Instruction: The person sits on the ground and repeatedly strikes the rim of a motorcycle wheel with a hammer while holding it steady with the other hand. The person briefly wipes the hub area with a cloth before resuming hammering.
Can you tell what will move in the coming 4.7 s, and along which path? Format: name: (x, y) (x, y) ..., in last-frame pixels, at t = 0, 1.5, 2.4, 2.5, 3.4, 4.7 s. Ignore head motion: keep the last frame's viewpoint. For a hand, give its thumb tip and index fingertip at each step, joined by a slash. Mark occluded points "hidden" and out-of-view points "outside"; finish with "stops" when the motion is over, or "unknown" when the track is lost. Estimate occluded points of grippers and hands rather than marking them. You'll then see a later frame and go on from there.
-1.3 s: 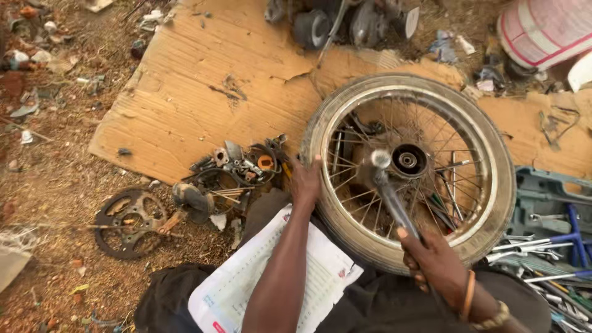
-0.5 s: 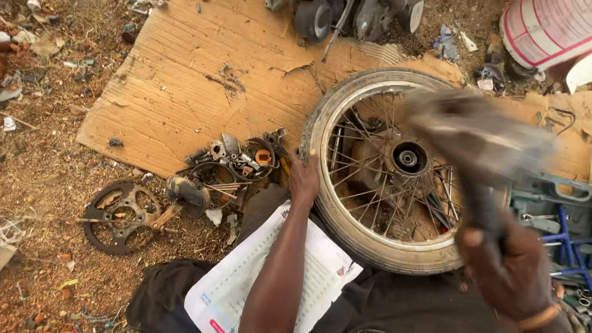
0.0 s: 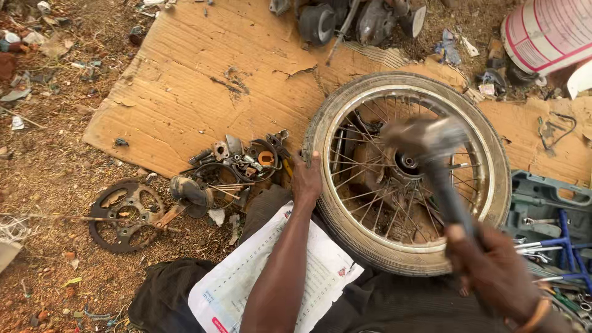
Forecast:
metal hammer: (442, 183) (405, 190) (488, 179) (565, 146) (484, 168) (521, 159)
spoked motorcycle wheel: (407, 172) (401, 175) (423, 179) (424, 175) (433, 171) (436, 172)
left hand: (315, 154)/(294, 151) (312, 153)/(293, 152) (326, 151)/(299, 147) (330, 149)/(304, 146) (330, 145)/(302, 141) (331, 144)/(301, 142)
right hand: (454, 233)/(454, 248) (414, 218)/(433, 233) (488, 194)/(480, 205) (566, 190)/(548, 194) (496, 170)/(486, 192) (520, 167)/(502, 181)

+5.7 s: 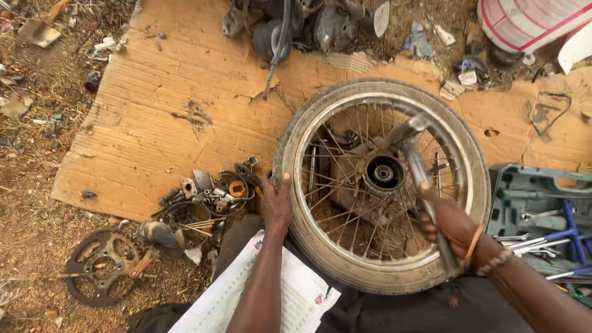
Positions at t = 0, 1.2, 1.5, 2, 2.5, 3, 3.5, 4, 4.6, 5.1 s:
metal hammer: (419, 176) (425, 175) (567, 135) (455, 225) (432, 328) (455, 321) (434, 288) outside (544, 231) (513, 276)
spoked motorcycle wheel: (381, 185) (384, 187) (385, 186) (387, 191) (393, 210) (407, 202) (404, 203) (390, 186) (395, 180) (402, 192)
left hand: (287, 175)/(265, 171) (288, 177)/(258, 172) (290, 176)/(268, 172) (289, 178)/(263, 175) (299, 203)/(268, 197) (311, 211)/(274, 213) (313, 196)/(278, 186) (309, 181)/(267, 174) (314, 178)/(270, 171) (314, 184)/(269, 180)
right hand: (426, 179)/(424, 195) (432, 190)/(425, 204) (567, 142)/(529, 140) (461, 244)/(448, 266) outside outside (438, 329)/outside (536, 148)/(518, 154) (557, 136)/(557, 142) (476, 320)/(481, 319)

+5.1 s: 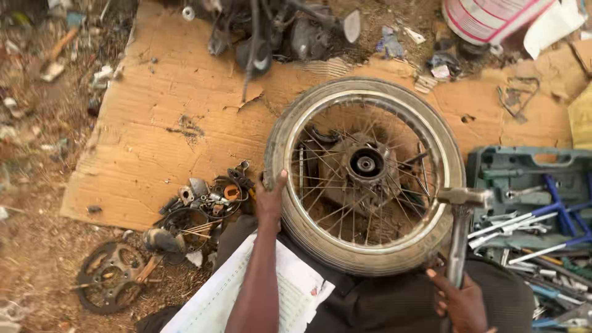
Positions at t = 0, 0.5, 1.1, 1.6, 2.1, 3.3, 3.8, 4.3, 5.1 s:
metal hammer: (459, 236) (453, 246) (430, 235) (474, 194) (432, 214) (461, 117) (541, 128) (514, 193) (483, 265)
spoked motorcycle wheel: (364, 176) (379, 175) (383, 158) (382, 159) (374, 163) (372, 162) (377, 169) (384, 196) (384, 196)
dark cloth rag: (155, 325) (155, 325) (155, 325) (155, 325) (155, 325) (155, 325) (155, 325) (155, 325) (158, 236)
left hand: (290, 175)/(258, 176) (322, 167)/(287, 152) (308, 146)/(274, 130) (315, 177)/(275, 174) (311, 167)/(265, 161) (304, 166)/(264, 164) (299, 165)/(269, 160) (156, 208)/(137, 198) (164, 295)/(134, 282)
right hand: (430, 275)/(436, 274) (429, 286)/(437, 292) (416, 279)/(422, 279) (463, 235)/(453, 237) (420, 243)/(417, 263) (442, 168)/(446, 168) (489, 202)/(501, 211) unknown

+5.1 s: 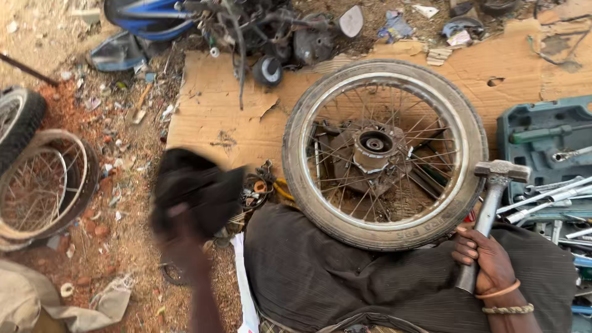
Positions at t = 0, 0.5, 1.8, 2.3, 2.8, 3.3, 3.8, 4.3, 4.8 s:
metal hammer: (488, 208) (495, 202) (473, 190) (458, 198) (457, 192) (462, 188) (554, 138) (555, 146) (555, 146)
spoked motorcycle wheel: (384, 154) (384, 154) (384, 154) (384, 154) (384, 154) (384, 154) (384, 154) (384, 168) (417, 142)
dark cloth rag: (194, 192) (371, 146) (346, 135) (355, 136) (349, 138) (371, 135) (365, 139) (363, 141) (377, 133)
left hand: (183, 209)/(169, 204) (379, 144)/(353, 130) (360, 120)/(348, 122) (382, 140)/(371, 127) (376, 138)/(367, 122) (406, 139)/(377, 117) (391, 152)/(376, 122) (394, 155)/(379, 121) (404, 149)/(387, 117)
right hand: (465, 231)/(463, 230) (466, 227)/(467, 225) (445, 223)/(452, 224) (437, 231)/(444, 234) (434, 227)/(441, 231) (442, 215)/(445, 220) (537, 164)/(566, 154) (451, 148)/(489, 140) (481, 150)/(528, 135)

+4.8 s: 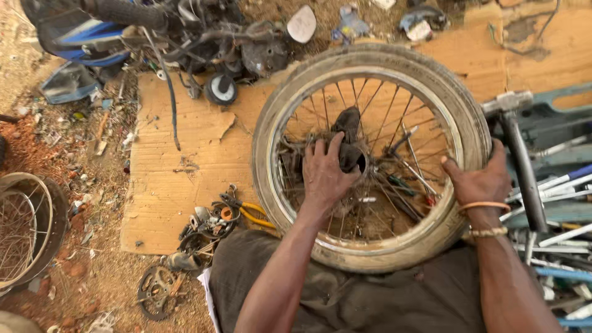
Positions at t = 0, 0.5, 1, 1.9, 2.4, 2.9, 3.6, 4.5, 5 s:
metal hammer: (518, 153) (518, 153) (518, 153) (518, 146) (539, 136) (438, 155) (549, 189) (401, 173) (410, 149)
spoked motorcycle wheel: (371, 157) (359, 171) (354, 172) (349, 166) (342, 169) (336, 170) (328, 167) (323, 165) (319, 164)
dark cloth rag: (335, 146) (336, 143) (333, 157) (311, 170) (311, 169) (308, 165) (306, 166) stops
left hand: (355, 169)/(335, 135) (345, 139)/(325, 132) (333, 140)/(319, 142) (322, 138)/(306, 143) (326, 139)/(309, 140) (327, 140)/(314, 138) (327, 140)/(313, 136) stops
right hand: (438, 161)/(488, 140) (432, 178)/(479, 163) (357, 186)/(360, 158) (506, 152)/(549, 146) (517, 179)/(512, 186) (419, 215)/(428, 207) (469, 198)/(483, 190) (384, 210)/(394, 211) (384, 177)/(397, 176)

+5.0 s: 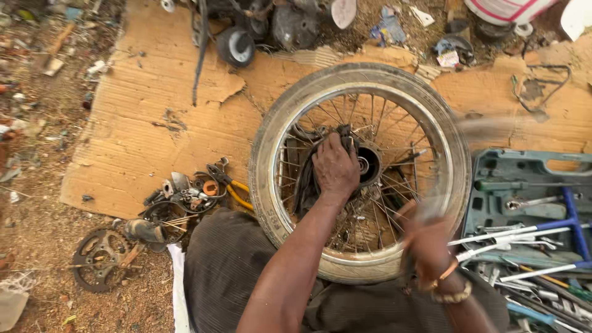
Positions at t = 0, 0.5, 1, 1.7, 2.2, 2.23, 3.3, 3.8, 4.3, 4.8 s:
metal hammer: (444, 180) (558, 206) (560, 224) (545, 195) (527, 237) (528, 232) (507, 185) (388, 199) (519, 230) (456, 227)
spoked motorcycle wheel: (361, 173) (356, 174) (350, 176) (349, 178) (349, 177) (349, 177) (349, 178) (350, 180) (349, 183) (357, 194)
dark cloth rag: (321, 165) (318, 167) (315, 165) (311, 166) (307, 166) (306, 165) (312, 161) (301, 157) (312, 167) (295, 177)
round metal wheel hub: (364, 165) (364, 165) (364, 165) (364, 165) (364, 165) (364, 165) (364, 165) (364, 165) (345, 176) (317, 153)
left hand: (352, 148)/(335, 138) (353, 148)/(337, 139) (342, 150)/(328, 144) (339, 149)/(327, 142) (339, 152)/(326, 144) (339, 152)/(327, 145) (339, 151)/(324, 135) (327, 157)/(313, 143) (344, 176)/(320, 153) (313, 178)/(280, 145)
right hand: (417, 202)/(429, 203) (497, 192)/(508, 191) (509, 214)/(527, 208) (476, 180)/(487, 183) (507, 197)/(525, 197) (513, 187)/(530, 187) (448, 244)/(458, 239) (379, 248)/(388, 247) (457, 241)/(472, 244) (421, 236)/(428, 241)

